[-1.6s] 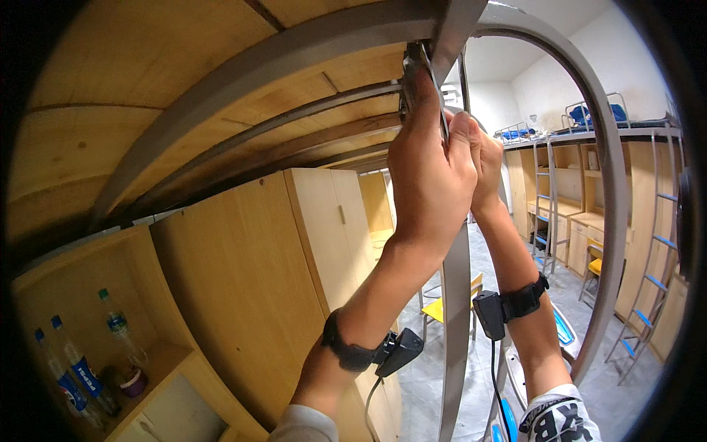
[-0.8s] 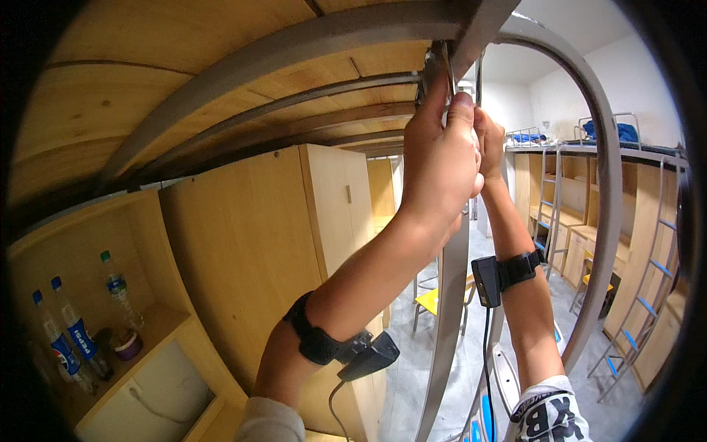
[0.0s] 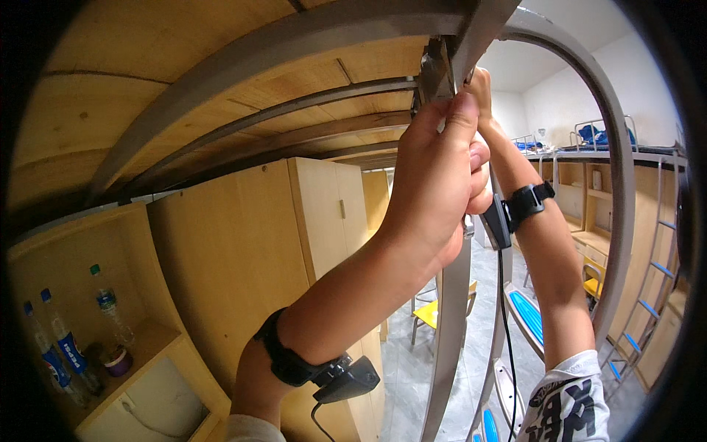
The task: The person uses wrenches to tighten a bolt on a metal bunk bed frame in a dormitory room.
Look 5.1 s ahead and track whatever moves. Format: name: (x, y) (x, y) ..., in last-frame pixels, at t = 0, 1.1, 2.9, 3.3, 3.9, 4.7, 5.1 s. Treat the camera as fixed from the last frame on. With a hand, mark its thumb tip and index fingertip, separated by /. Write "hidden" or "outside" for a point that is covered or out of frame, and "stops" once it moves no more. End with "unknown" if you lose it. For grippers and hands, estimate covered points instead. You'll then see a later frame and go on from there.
silver open-end wrench: (451, 86) (449, 89) (477, 156) hidden hidden hidden (299, 137)
silver open-end wrench: (470, 75) hidden (504, 345) outside outside (485, 403) (432, 143)
left hand: (467, 95)/(483, 121) (468, 99)/(478, 123) (496, 113)/(495, 114) unknown
right hand: (453, 55)/(454, 68) (547, 83)/(541, 75) (492, 351)/(491, 338) outside outside (531, 322)/(527, 344) (441, 180)/(447, 225)

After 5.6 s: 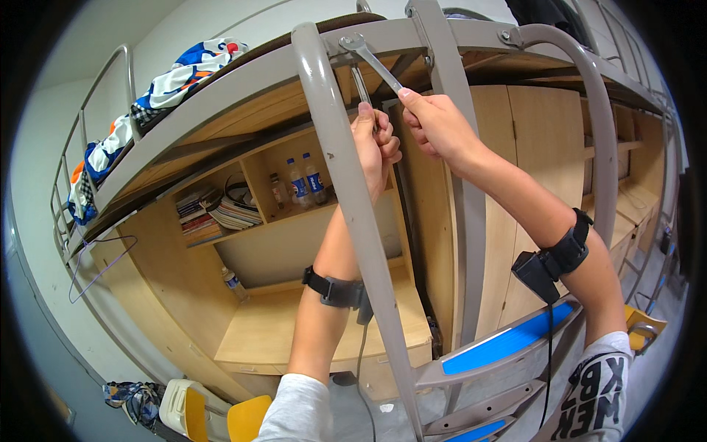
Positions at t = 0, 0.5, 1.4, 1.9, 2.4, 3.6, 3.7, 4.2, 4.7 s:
silver open-end wrench: (365, 97) (362, 97) (365, 96) (362, 95) (364, 96) (368, 96) (364, 94) (399, 109) (370, 107)
silver open-end wrench: (386, 75) (381, 80) (393, 74) (389, 68) (394, 62) hidden hidden (382, 97) (381, 94)
left hand: (363, 101)/(385, 125) (362, 101)/(383, 125) (364, 101)/(384, 126) (363, 102)/(382, 127) (364, 103)/(384, 128) (358, 103)/(376, 130) (345, 106)/(364, 132) (395, 130)/(409, 155) (367, 113)/(385, 134)
right hand: (406, 88)/(423, 123) (400, 90)/(419, 127) (415, 84)/(449, 115) (410, 76)/(441, 108) (416, 68)/(458, 94) outside/(443, 1) (411, 22)/(448, 39) (406, 123)/(401, 141) (400, 124)/(395, 140)

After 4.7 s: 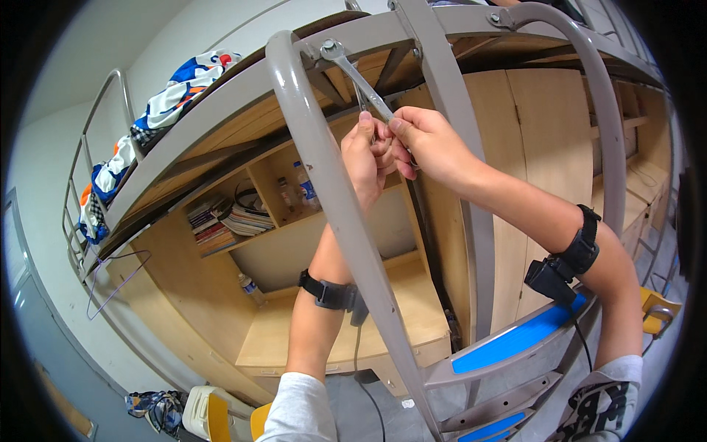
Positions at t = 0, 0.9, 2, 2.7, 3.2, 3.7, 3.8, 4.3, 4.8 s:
silver open-end wrench: (362, 105) (357, 94) (354, 93) (349, 97) stops
silver open-end wrench: (369, 92) (369, 90) (350, 6) (417, 56) (367, 99) (372, 91) (377, 83) (342, 10) (397, 75)
left hand: (359, 112)/(380, 131) (359, 97)/(378, 116) (364, 96)/(376, 122) (361, 96)/(375, 121) (362, 99)/(379, 114) (357, 99)/(371, 120) stops
right hand: (392, 120)/(389, 137) (391, 114)/(388, 136) outside (452, 60)/(475, 83) (387, 117)/(382, 138) (390, 107)/(387, 128) (401, 96)/(401, 116) outside (427, 87)/(430, 108)

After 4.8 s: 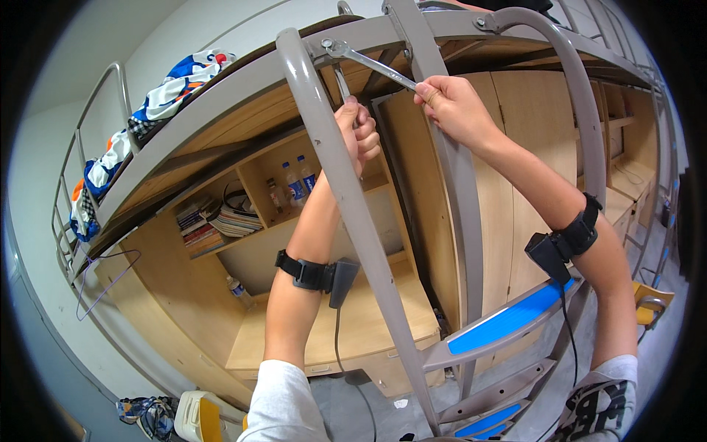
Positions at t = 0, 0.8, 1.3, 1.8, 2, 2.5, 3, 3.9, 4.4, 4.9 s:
silver open-end wrench: (391, 74) (309, 9) (406, 11) (365, 89) (360, 91) (381, 79) (391, 76) (378, 78) (323, 14) hidden
right hand: (418, 85)/(421, 104) outside (424, 24)/(440, 36) (386, 110)/(386, 126) (375, 110)/(376, 129) (409, 90)/(414, 109) (416, 87)/(420, 110) (398, 85)/(402, 102) outside unknown

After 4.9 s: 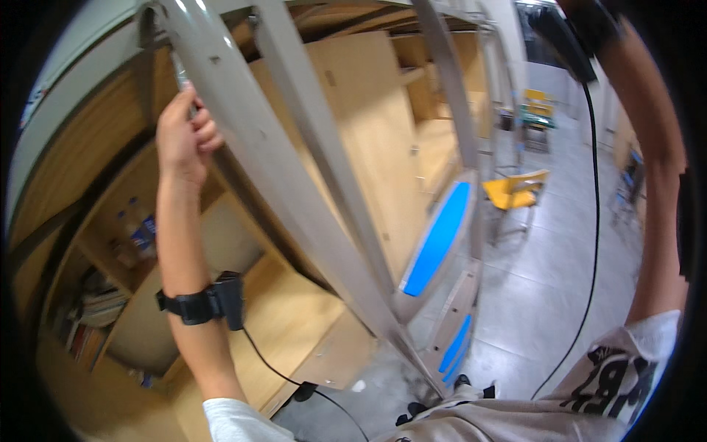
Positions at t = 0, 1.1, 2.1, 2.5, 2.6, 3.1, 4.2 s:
silver open-end wrench: (184, 84) (326, 299) (203, 211) (287, 71) (266, 44) (262, 13) (206, 61)
silver open-end wrench: hidden (471, 422) (448, 392) (430, 366) (425, 358) (399, 318) (352, 21)
left hand: (186, 83)/(199, 96) (334, 308)/(334, 323) (209, 237)/(214, 244) (290, 100)/(293, 56) (280, 76)/(258, 32) (285, 27)/outside (196, 24)/(207, 7)

